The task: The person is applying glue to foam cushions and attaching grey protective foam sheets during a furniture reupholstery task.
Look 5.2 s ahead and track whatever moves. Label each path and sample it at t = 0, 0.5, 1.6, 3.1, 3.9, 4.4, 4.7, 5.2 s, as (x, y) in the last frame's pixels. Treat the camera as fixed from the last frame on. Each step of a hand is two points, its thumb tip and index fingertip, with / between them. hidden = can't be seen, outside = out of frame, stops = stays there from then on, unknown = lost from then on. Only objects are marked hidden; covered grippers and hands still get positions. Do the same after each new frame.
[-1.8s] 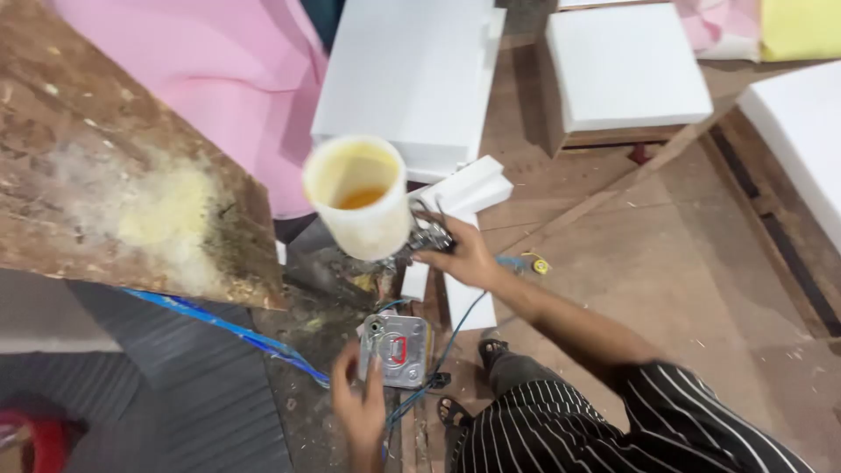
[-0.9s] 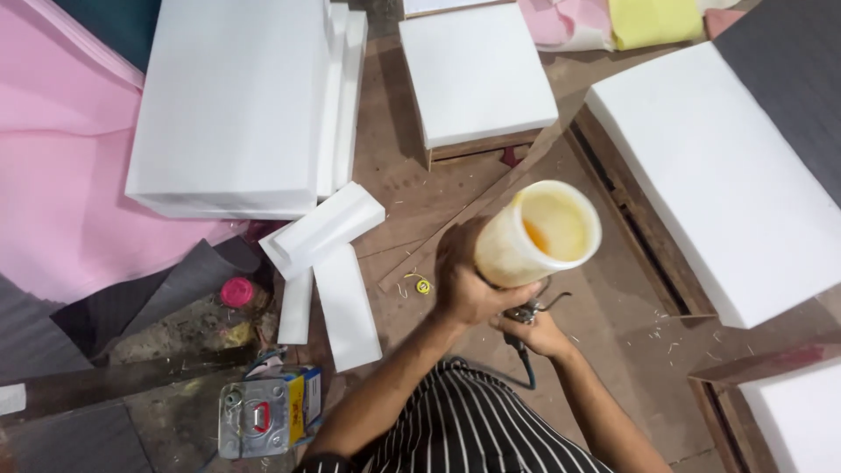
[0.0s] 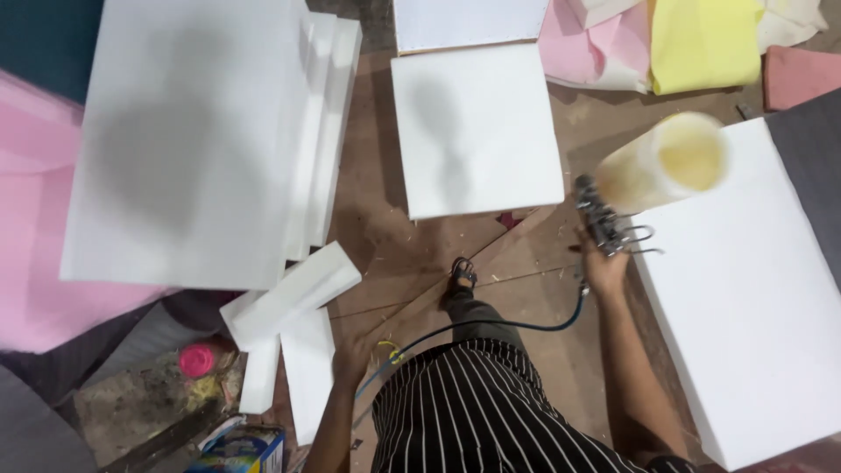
glue spray gun with plastic cup: (637, 187) (597, 145) (540, 134) (695, 44) outside outside outside outside
left hand: (372, 340)/(361, 333) (372, 321)/(364, 320) (329, 303)/(323, 302) (333, 297)/(328, 296) (336, 294)/(333, 295) (332, 296)/(332, 297) (332, 297)/(330, 299) (328, 300)/(327, 302)
right hand: (580, 228)/(585, 218) (551, 180)/(553, 185) (501, 175)/(503, 181) (613, 104)/(612, 108) (611, 15)/(611, 24) (579, 13)/(577, 25) (521, 6)/(523, 18) (527, 18)/(531, 31)

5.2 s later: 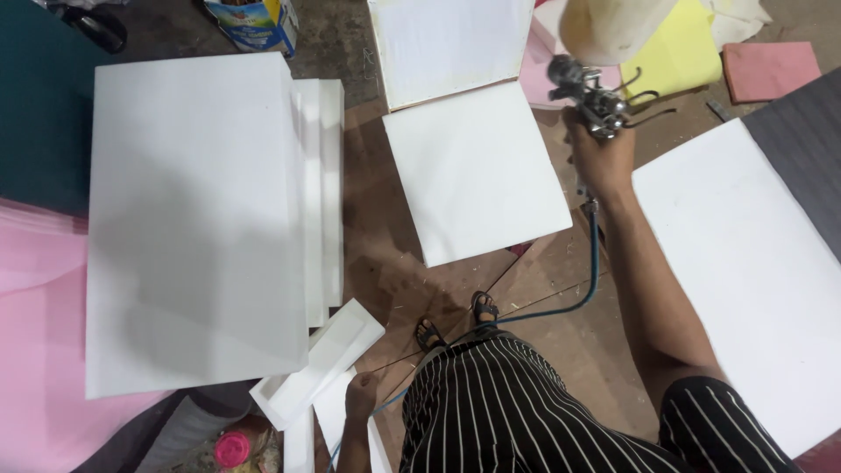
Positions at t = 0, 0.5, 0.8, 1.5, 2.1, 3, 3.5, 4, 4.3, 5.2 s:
glue spray gun with plastic cup: (601, 55) (594, 63) (567, 96) (578, 210) (643, 202) (648, 208) (664, 206) (599, 207) (617, 238) outside
left hand: (376, 373)/(373, 373) (373, 368)/(370, 368) (372, 376)/(367, 378) (369, 368)/(363, 367) (374, 377)/(367, 377) (374, 367)/(366, 365) (375, 370)/(367, 369) (379, 371)/(374, 372) (380, 388)/(374, 387) (474, 374)/(462, 364)
right hand: (566, 113)/(569, 122) (557, 120)/(558, 127) (535, 155)/(536, 162) (544, 253)/(546, 260) (582, 238)/(580, 243) (598, 253)/(598, 256) (604, 240)/(602, 246) (549, 249)/(549, 252) (567, 277)/(567, 281) outside

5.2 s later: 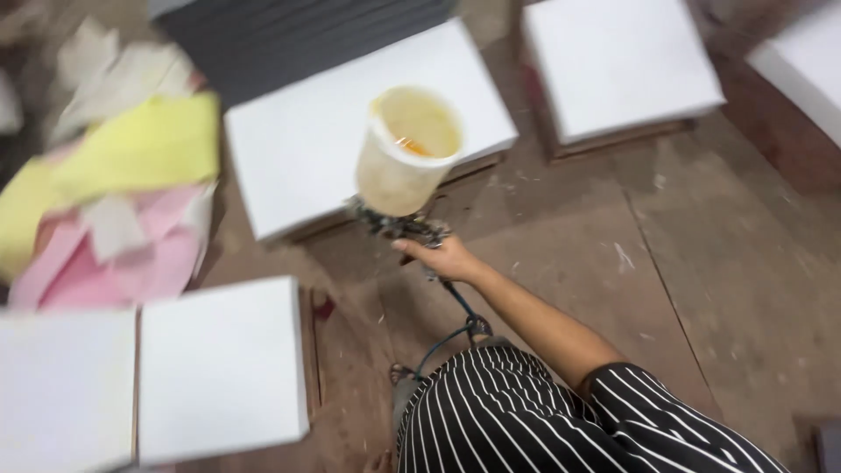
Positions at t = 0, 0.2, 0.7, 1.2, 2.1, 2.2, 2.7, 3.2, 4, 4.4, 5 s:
glue spray gun with plastic cup: (405, 177) (603, 144) (756, 143) (809, 79) outside outside outside outside outside outside outside
left hand: (376, 433)/(370, 439) (380, 395)/(371, 400) (411, 270)/(403, 269) (507, 298)/(495, 300) (578, 177)/(563, 181) (583, 159)/(568, 165) (585, 195)/(570, 201) (609, 180)/(594, 188) (576, 188)/(562, 196) (564, 181)/(552, 188) (562, 191)/(551, 200)
right hand: (400, 244)/(392, 229) (559, 212)/(558, 202) (688, 187)/(684, 196) (757, 124)/(754, 129) outside outside outside outside outside outside outside

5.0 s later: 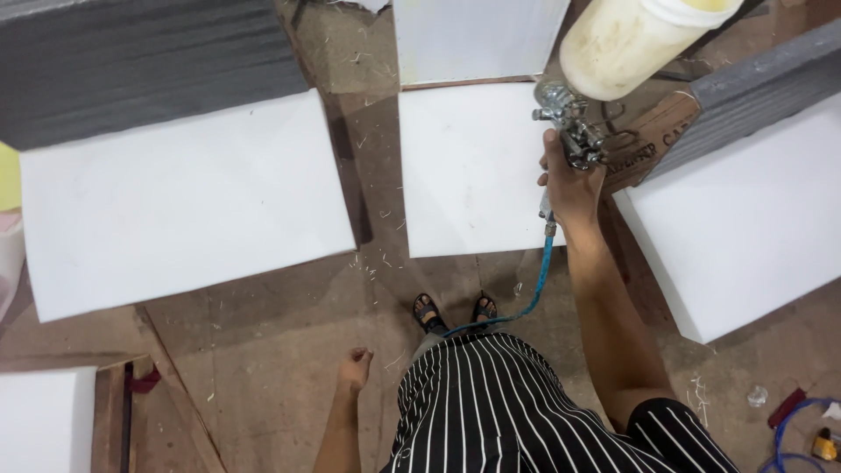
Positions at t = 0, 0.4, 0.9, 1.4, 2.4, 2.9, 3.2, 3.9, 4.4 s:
glue spray gun with plastic cup: (607, 72) (697, 89) (703, 93) (628, 144) (618, 166) (596, 154) (582, 171) (627, 148) (703, 146)
left hand: (372, 349)/(364, 349) (372, 342)/(366, 341) (369, 341)/(364, 339) (370, 339)/(365, 337) (365, 358)/(359, 357) (371, 347)/(365, 346) (372, 365)/(367, 365) (375, 363)/(369, 360) (391, 363)/(384, 362)
right hand: (550, 132)/(546, 147) (616, 137)/(611, 150) (623, 140)/(617, 155) (574, 200)/(573, 205) (568, 219)/(566, 226) (540, 210)/(539, 214) (538, 224)/(537, 228) (559, 199)/(557, 207) (626, 189)/(622, 193)

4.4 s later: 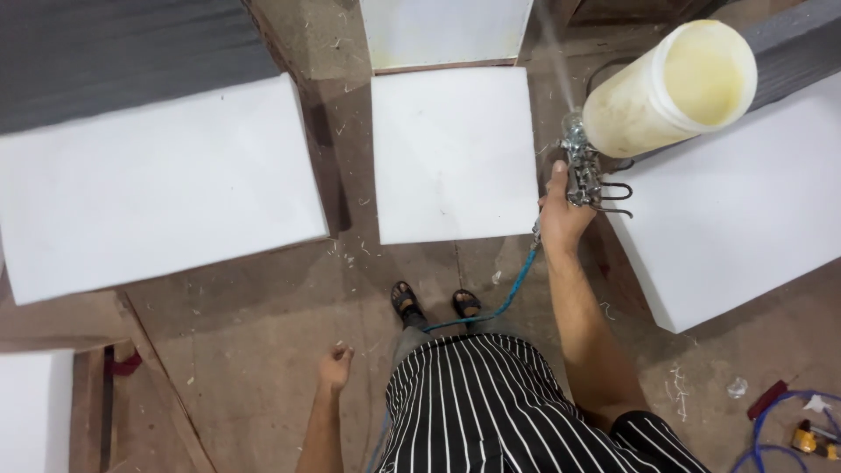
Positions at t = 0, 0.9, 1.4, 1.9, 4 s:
glue spray gun with plastic cup: (633, 118) (416, 190) (202, 414) outside outside
left hand: (350, 347)/(345, 346) outside/(418, 472) outside outside outside
right hand: (559, 165)/(558, 170) (406, 226)/(408, 204) (198, 420)/(196, 409) outside outside

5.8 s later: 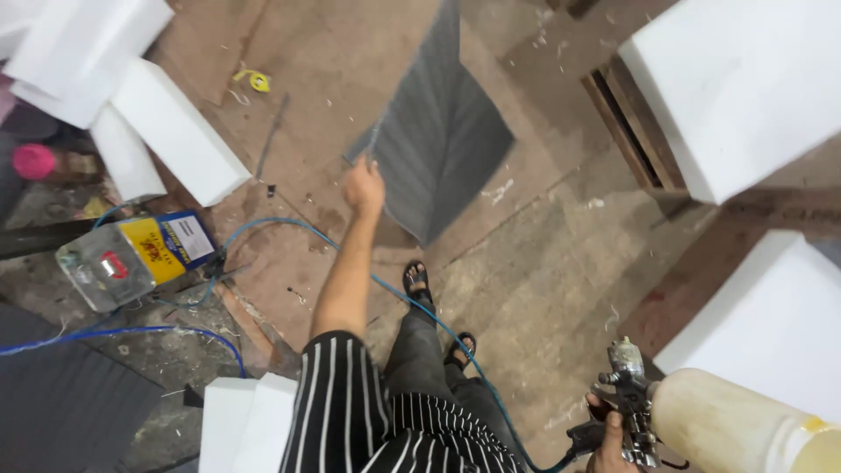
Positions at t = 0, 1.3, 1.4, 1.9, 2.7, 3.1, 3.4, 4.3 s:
glue spray gun with plastic cup: (696, 418) (595, 273) (582, 258) (496, 237) (342, 392) (290, 404) (300, 446) (274, 303)
grey ribbed foam sheet: (460, 151) (438, 152) stops
grey ribbed foam sheet: (410, 112) outside stops
left hand: (374, 163)/(364, 158) (393, 167)/(392, 151) (370, 200)/(367, 189) (249, 288)/(246, 293) (164, 196)/(166, 188) (126, 243)/(130, 233) (106, 246)/(106, 236) (100, 47)/(104, 44)
right hand: (610, 416)/(599, 407) (514, 276)/(522, 267) (502, 267)/(511, 259) (435, 271)/(444, 258) (284, 382)/(294, 382) (238, 410)/(252, 409) (240, 440)/(251, 444) (214, 287)/(219, 295)

